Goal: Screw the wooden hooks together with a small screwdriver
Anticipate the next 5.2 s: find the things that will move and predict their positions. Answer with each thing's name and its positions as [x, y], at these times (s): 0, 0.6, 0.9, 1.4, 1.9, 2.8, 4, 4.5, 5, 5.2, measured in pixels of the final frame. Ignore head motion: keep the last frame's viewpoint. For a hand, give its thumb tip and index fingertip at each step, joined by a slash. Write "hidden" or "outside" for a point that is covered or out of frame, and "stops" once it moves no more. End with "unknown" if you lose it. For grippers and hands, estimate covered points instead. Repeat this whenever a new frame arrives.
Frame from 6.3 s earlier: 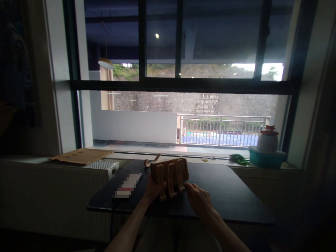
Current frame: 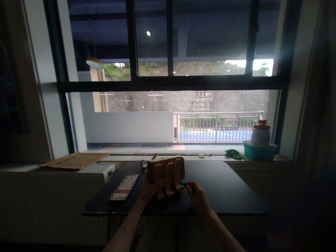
left hand: [162, 179]/[154, 169] [161, 180]/[158, 173] [162, 182]/[160, 176] stops
right hand: [188, 187]/[186, 185] [190, 186]/[190, 183] [192, 186]/[191, 183] [193, 187]/[193, 186] [193, 188]/[192, 185] [193, 186]/[193, 185] [194, 186]/[192, 184] [196, 184]/[194, 185] [194, 188]/[192, 184] [194, 187]/[193, 184]

